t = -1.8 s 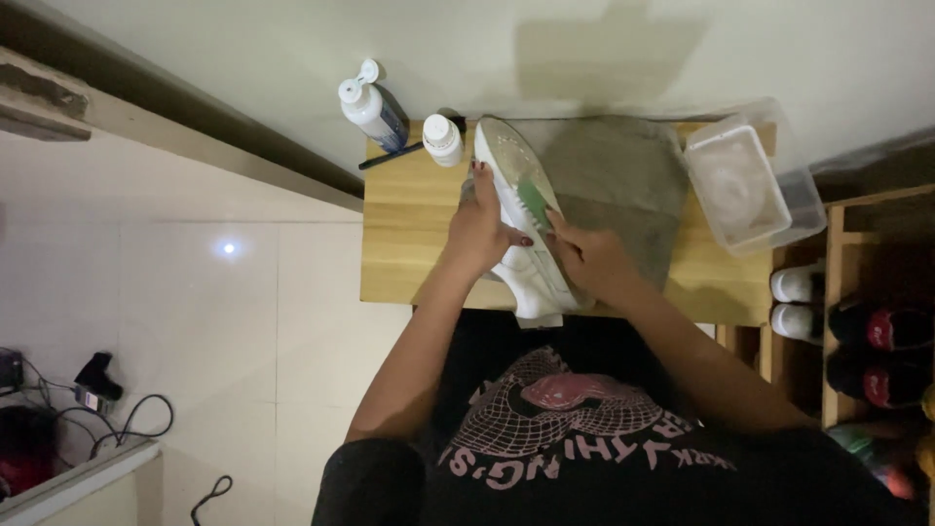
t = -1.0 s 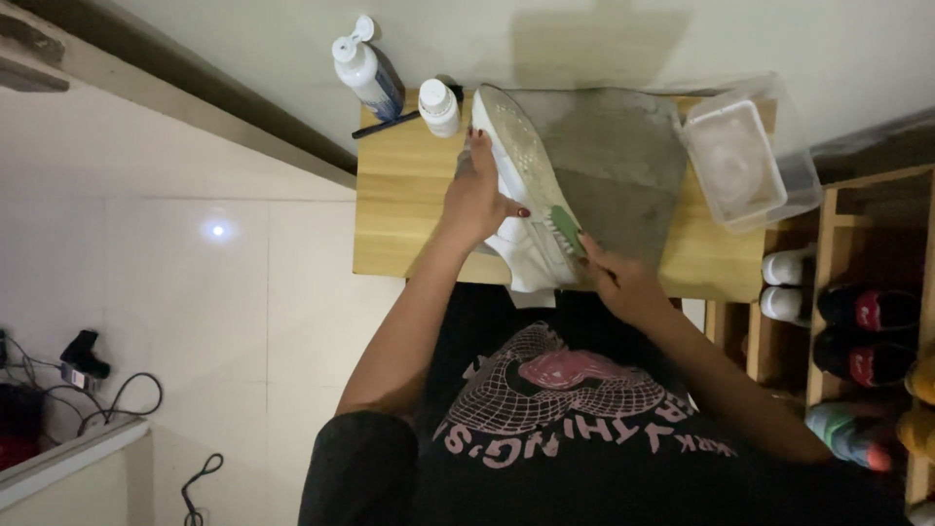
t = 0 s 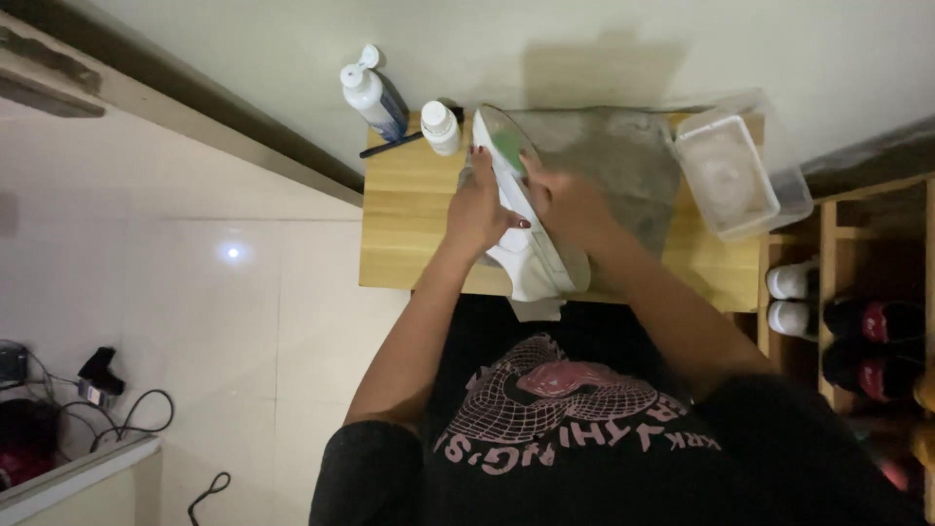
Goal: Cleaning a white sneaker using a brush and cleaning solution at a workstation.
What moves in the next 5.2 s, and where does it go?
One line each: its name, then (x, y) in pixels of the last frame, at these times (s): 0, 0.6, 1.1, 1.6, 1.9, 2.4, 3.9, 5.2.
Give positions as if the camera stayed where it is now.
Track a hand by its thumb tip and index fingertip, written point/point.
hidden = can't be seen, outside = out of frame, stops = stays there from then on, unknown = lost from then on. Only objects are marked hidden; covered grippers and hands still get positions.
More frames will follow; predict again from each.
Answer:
green scrub brush: (510, 150) (591, 275) (548, 197) (562, 234) (565, 233) (561, 217) (556, 191) (544, 193)
right hand: (536, 186)/(520, 169) (614, 305)/(611, 312) (575, 232)/(559, 211) (591, 262)/(575, 242) (592, 267)/(581, 240) (584, 253)/(578, 248) (576, 214)/(563, 202) (567, 222)/(558, 203)

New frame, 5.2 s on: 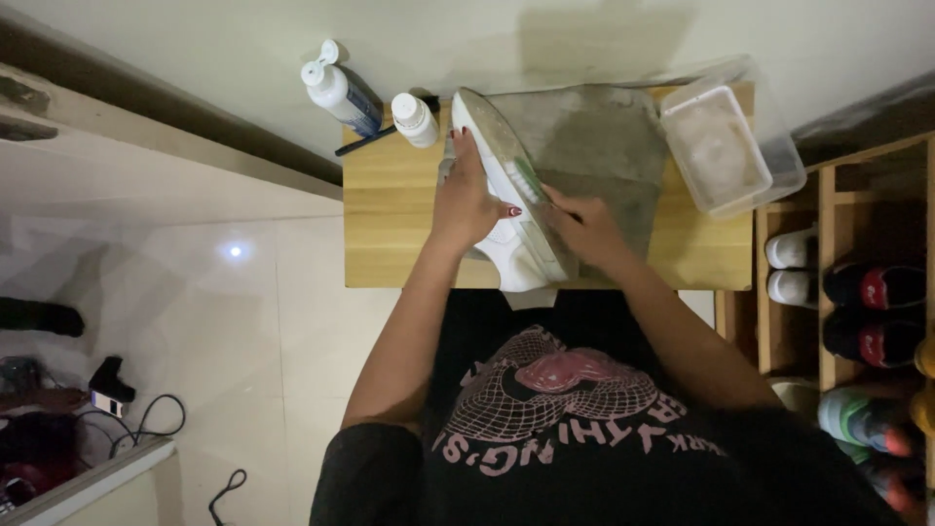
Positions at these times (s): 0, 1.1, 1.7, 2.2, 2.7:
green scrub brush: (527, 183) (506, 157) (541, 187) (535, 204) (552, 209)
left hand: (521, 213)/(463, 131) (514, 216)/(464, 134) (513, 214)/(467, 135) (515, 210)/(478, 132) (512, 194)/(473, 132)
right hand: (553, 212)/(543, 192) (531, 190)/(522, 170) (567, 208)/(557, 193) (568, 222)/(557, 207) (574, 228)/(561, 217)

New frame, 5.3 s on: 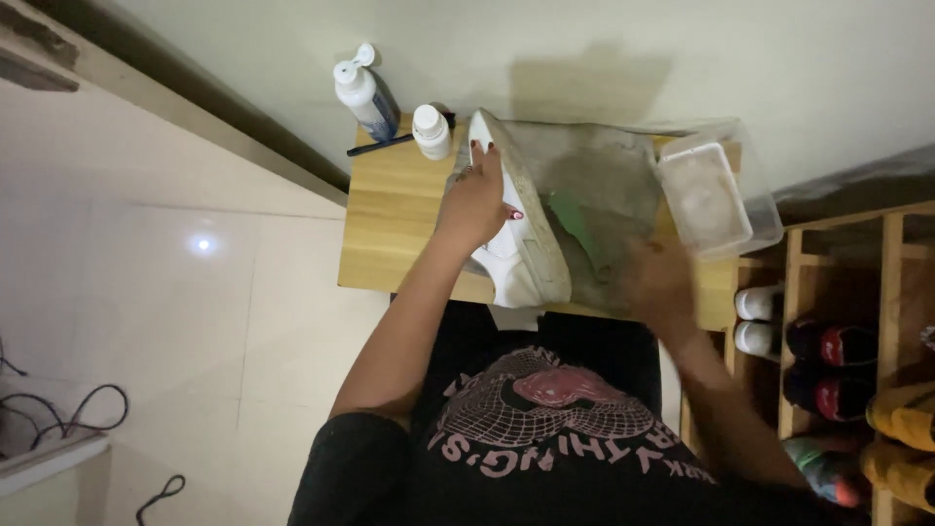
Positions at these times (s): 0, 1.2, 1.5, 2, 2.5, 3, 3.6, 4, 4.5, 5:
green scrub brush: (571, 219) (555, 237) (550, 237) (561, 259) (566, 276) (551, 258) (541, 216) (543, 204) stops
left hand: (515, 217)/(490, 152) (528, 238)/(495, 146) (536, 245)/(496, 145) (528, 244)/(492, 144) (534, 248)/(494, 144) stops
right hand: (641, 263)/(639, 252) (576, 266)/(569, 246) (570, 270)/(561, 252) (583, 297)/(576, 272) (589, 313)/(577, 298) (580, 286)/(571, 268) (564, 247)/(550, 237) (562, 232)/(555, 217) (566, 230)/(554, 224) (565, 238)/(555, 235)

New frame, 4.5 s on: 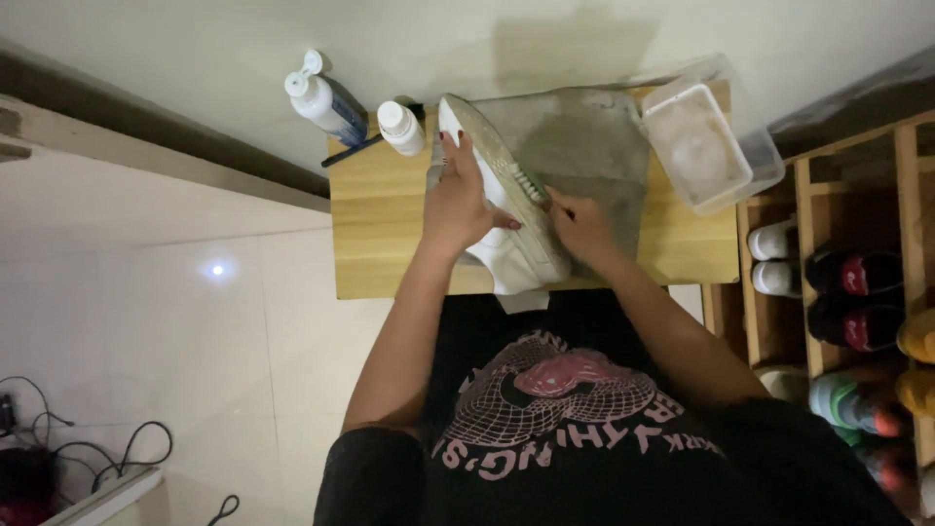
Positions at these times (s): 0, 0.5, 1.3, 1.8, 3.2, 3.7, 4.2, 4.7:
green scrub brush: (529, 186) (531, 187) (525, 171) (512, 172) (503, 161) (492, 139) (500, 127) (522, 180)
right hand: (555, 207)/(542, 203) (555, 216)/(545, 214) (550, 188)/(535, 185) (546, 195)/(528, 188) (536, 185)/(523, 174) (523, 160)/(511, 155) (518, 145)/(519, 161) (550, 204)/(536, 189)

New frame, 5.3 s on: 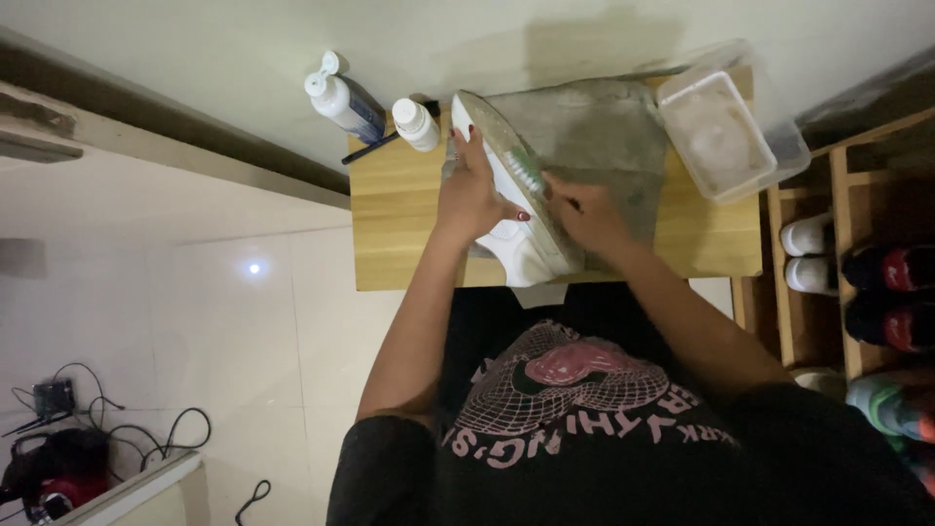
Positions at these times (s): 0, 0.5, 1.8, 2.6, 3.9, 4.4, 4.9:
white sneaker: (516, 193) (494, 193) (527, 193) (496, 193) (518, 214) (513, 210) (505, 199)
green scrub brush: (527, 171) (576, 187) (574, 154) (609, 135) (588, 155) (555, 163) (593, 120)
left hand: (530, 222)/(470, 130) (473, 235)/(455, 211) (557, 257)/(547, 223) (570, 248)/(538, 182) (568, 268)/(547, 219) (583, 267)/(555, 208) (585, 258)/(551, 189)
right hand: (559, 194)/(547, 184) (596, 203)/(595, 189) (593, 183)/(587, 168) (629, 171)/(625, 149) (616, 192)/(602, 181) (592, 179)/(584, 166) (613, 162)/(603, 162)

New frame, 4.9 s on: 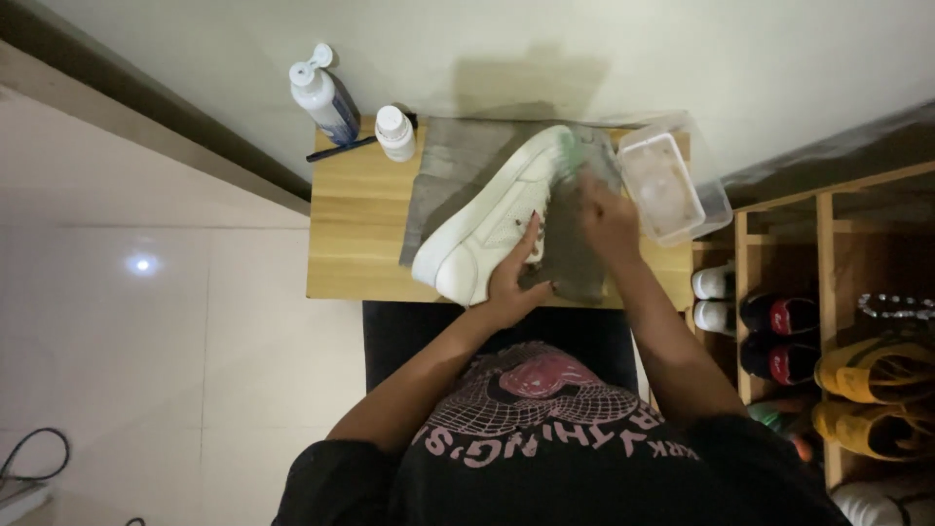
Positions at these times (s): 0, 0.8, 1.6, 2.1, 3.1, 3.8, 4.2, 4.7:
green scrub brush: (571, 158) (581, 143) (550, 148) (524, 168) (579, 155) (538, 186) (576, 159) (536, 185)
left hand: (561, 283)/(532, 215) (552, 280)/(531, 215) (541, 272)/(522, 213) (536, 262)/(514, 205) (536, 283)/(518, 223) stops
right hand: (585, 198)/(576, 197) (590, 186)/(584, 180) (569, 188)/(565, 192) (555, 196)/(553, 202) (583, 197)/(579, 187) (570, 213)/(569, 222) (585, 201)/(586, 201) (565, 211)/(568, 228)

